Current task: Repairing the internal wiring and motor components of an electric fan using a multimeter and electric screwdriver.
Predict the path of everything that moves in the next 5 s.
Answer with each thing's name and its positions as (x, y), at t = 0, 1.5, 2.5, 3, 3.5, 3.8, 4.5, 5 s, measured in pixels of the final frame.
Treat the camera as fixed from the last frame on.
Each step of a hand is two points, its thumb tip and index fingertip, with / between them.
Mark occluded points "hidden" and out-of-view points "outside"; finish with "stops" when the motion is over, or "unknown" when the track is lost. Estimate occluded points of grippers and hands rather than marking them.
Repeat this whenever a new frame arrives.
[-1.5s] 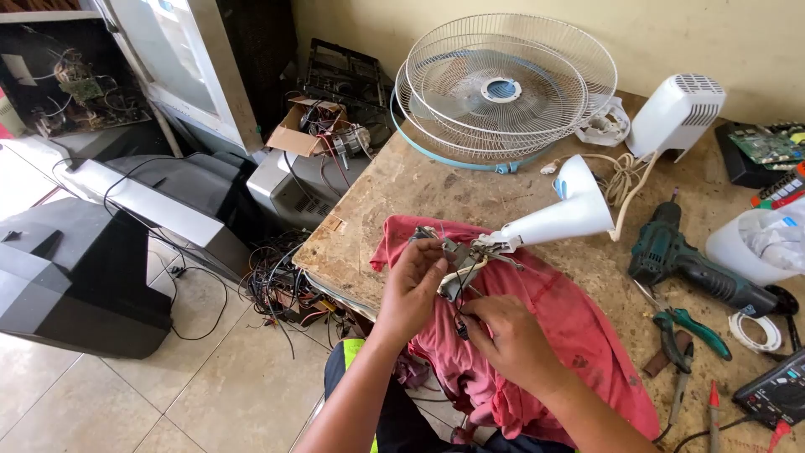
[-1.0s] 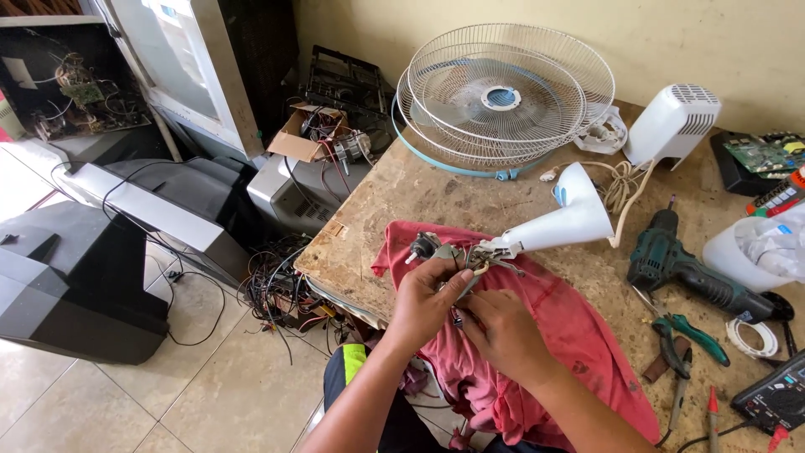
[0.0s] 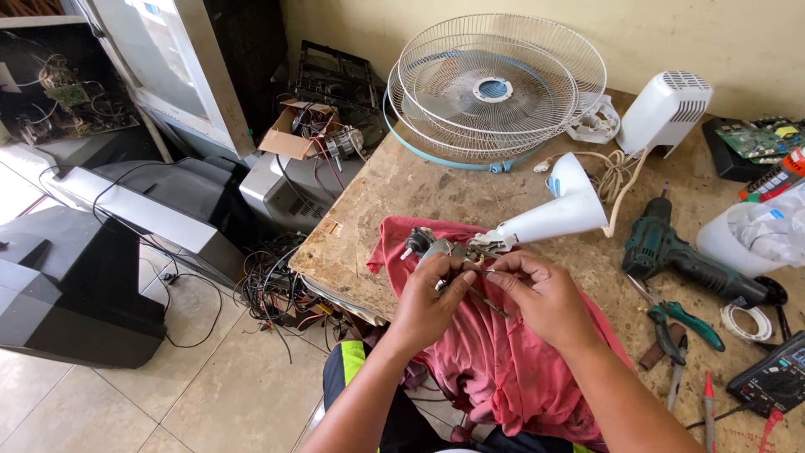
left hand: (473, 274)/(471, 270) (480, 281)/(479, 274) (486, 288)/(488, 284) (486, 291)/(487, 285) (495, 297)/(495, 290) (484, 291)/(493, 277) (485, 302)/(498, 289) (482, 307)/(495, 302)
right hand: (490, 277)/(491, 275) (513, 279)/(502, 272) (498, 287)/(501, 287) (502, 299)/(501, 285) (507, 301)/(503, 304) (522, 305)/(523, 310) (501, 304)/(499, 290) (483, 286)/(478, 267)

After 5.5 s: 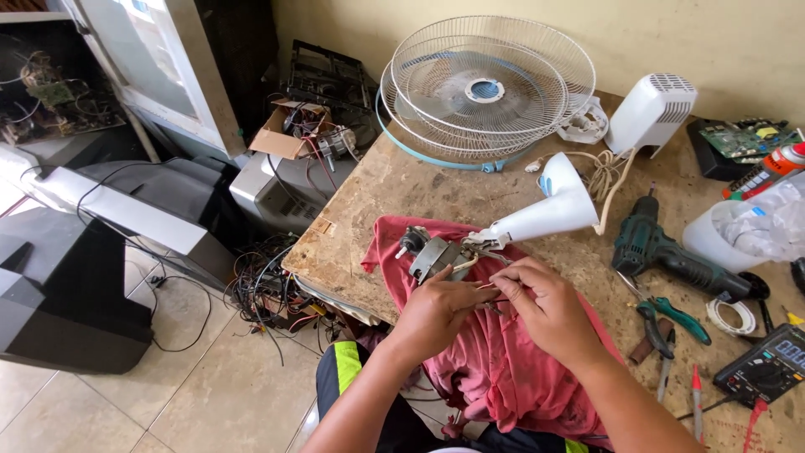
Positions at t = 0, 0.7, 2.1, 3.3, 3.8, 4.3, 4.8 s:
left hand: (477, 305)/(493, 298) (468, 294)/(483, 275) (491, 308)/(490, 301) (491, 309)/(493, 307) (493, 313)/(494, 310) (489, 311)/(498, 313) (499, 317)/(499, 315)
right hand: (498, 281)/(493, 284) (506, 313)/(501, 298) (508, 312)/(500, 306) (507, 318)/(496, 320) (504, 319)/(503, 308) (501, 323)/(488, 327) (503, 324)/(505, 317)

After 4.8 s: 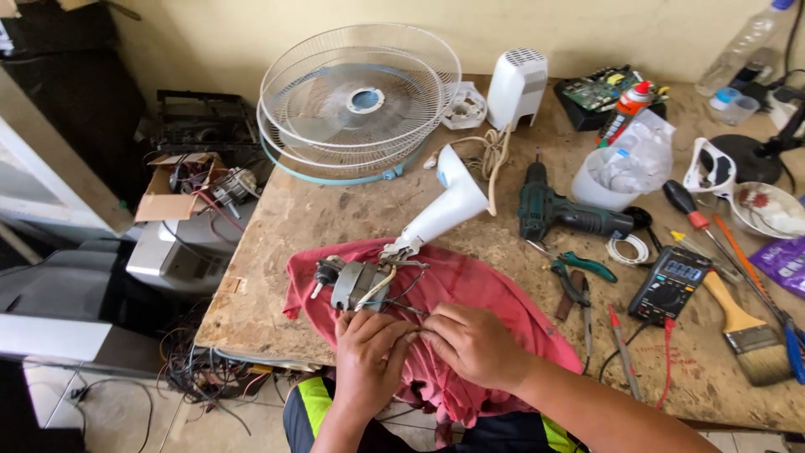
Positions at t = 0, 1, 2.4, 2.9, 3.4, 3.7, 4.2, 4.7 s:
clear plastic bag: (636, 156) (623, 143) (726, 158) stops
left hand: (414, 331)/(414, 328) (643, 203)/(607, 130) (603, 194)/(603, 132) stops
right hand: (421, 335)/(422, 327) (641, 153)/(648, 128) (601, 187)/(598, 194) (600, 181)/(601, 188) (595, 187)/(599, 196) (586, 203)/(593, 200) (595, 198)/(597, 192) (589, 196)/(595, 202)

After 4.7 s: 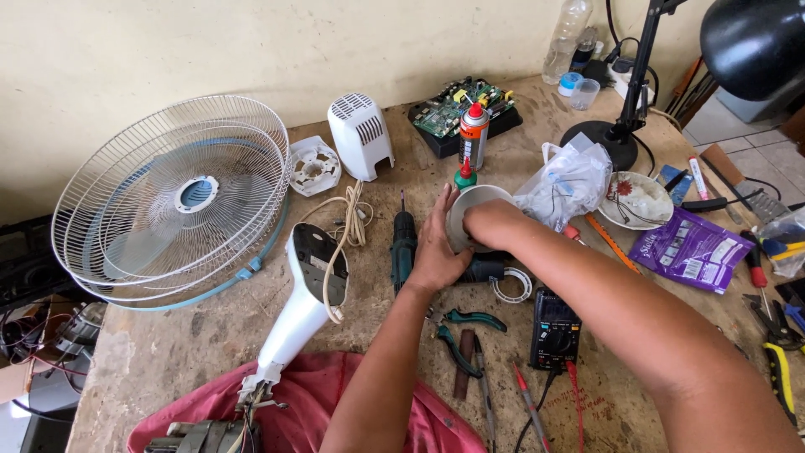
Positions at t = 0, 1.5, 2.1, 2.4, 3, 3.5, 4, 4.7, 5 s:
grey fan motor with wires: (204, 438) (204, 438) (203, 448) outside outside outside outside outside outside
left hand: (469, 249)/(445, 182) outside (244, 443)/(227, 441) outside outside outside outside outside outside
right hand: (466, 233)/(476, 234) (347, 422)/(345, 415) (323, 413)/(315, 404) (261, 443)/(255, 425) (246, 451)/(243, 439) outside outside outside outside

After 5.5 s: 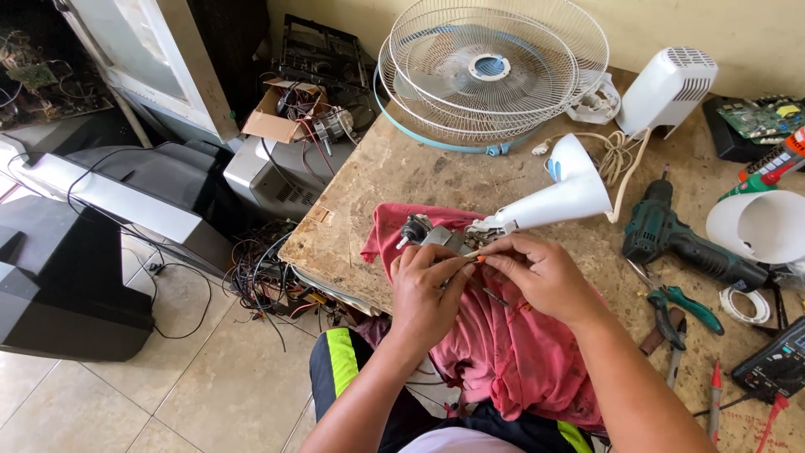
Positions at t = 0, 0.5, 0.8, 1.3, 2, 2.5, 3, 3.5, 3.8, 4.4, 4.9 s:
grey fan motor with wires: (441, 240) (443, 239) (441, 244) (443, 242) (442, 242) (443, 242) (448, 239) (456, 258) (451, 262) (444, 256) (437, 257)
small black capacitor: hidden hidden hidden hidden hidden hidden hidden (442, 295) (442, 295) (442, 295) (464, 274)
small orange wire sleeve: (481, 258) (466, 243) (468, 243) (452, 250) (460, 256) (458, 254) (451, 244) (426, 224) (410, 215) (385, 218) (378, 219)
small orange wire sleeve: (524, 305) (524, 305) (524, 305) (524, 305) (522, 269) (510, 270) hidden hidden hidden hidden hidden
left hand: (470, 268)/(472, 265) (463, 259)/(466, 263) (493, 275)/(458, 273) (472, 269)/(446, 279) (483, 276)/(452, 282) (484, 273)/(451, 280) (483, 262)/(450, 270) (460, 243)/(427, 250) (453, 237)/(420, 240) (421, 230)/(396, 236) (399, 227)/(386, 210)
right hand: (484, 257)/(479, 250) (515, 248)/(503, 231) (507, 258)/(502, 253) (526, 295)/(521, 283) (522, 277)/(522, 264) (516, 277)/(510, 270) (503, 248)/(503, 268) (486, 228)/(482, 239) (471, 234)/(467, 212) (476, 228)/(485, 260) (459, 284)/(459, 263)

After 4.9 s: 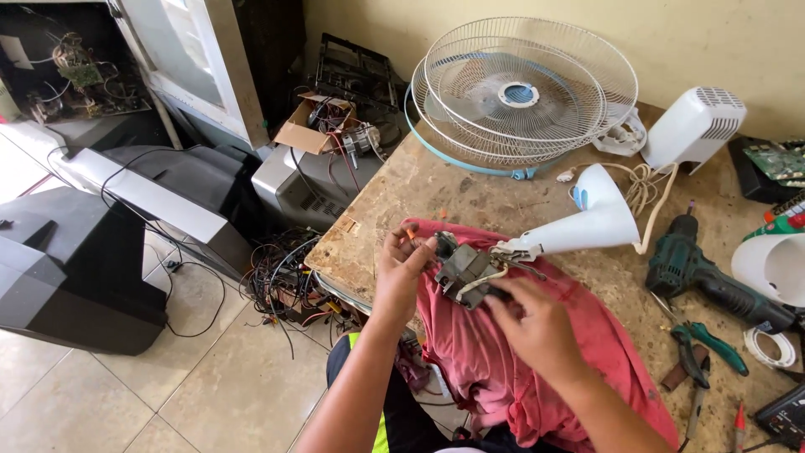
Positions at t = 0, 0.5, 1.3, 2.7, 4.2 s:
small black capacitor: (496, 293) (499, 265) (421, 317) (419, 302) (420, 273)
small orange wire sleeve: (410, 233) (436, 231) (479, 228) stops
left hand: (431, 242)/(418, 225) (410, 256)/(414, 243) (422, 321)/(426, 311) (424, 308)/(424, 294) (423, 266)/(419, 247)
right hand: (487, 303)/(488, 282) (513, 273)/(511, 255) (433, 329)/(431, 314) (459, 320)/(453, 306) (481, 341)/(484, 325)

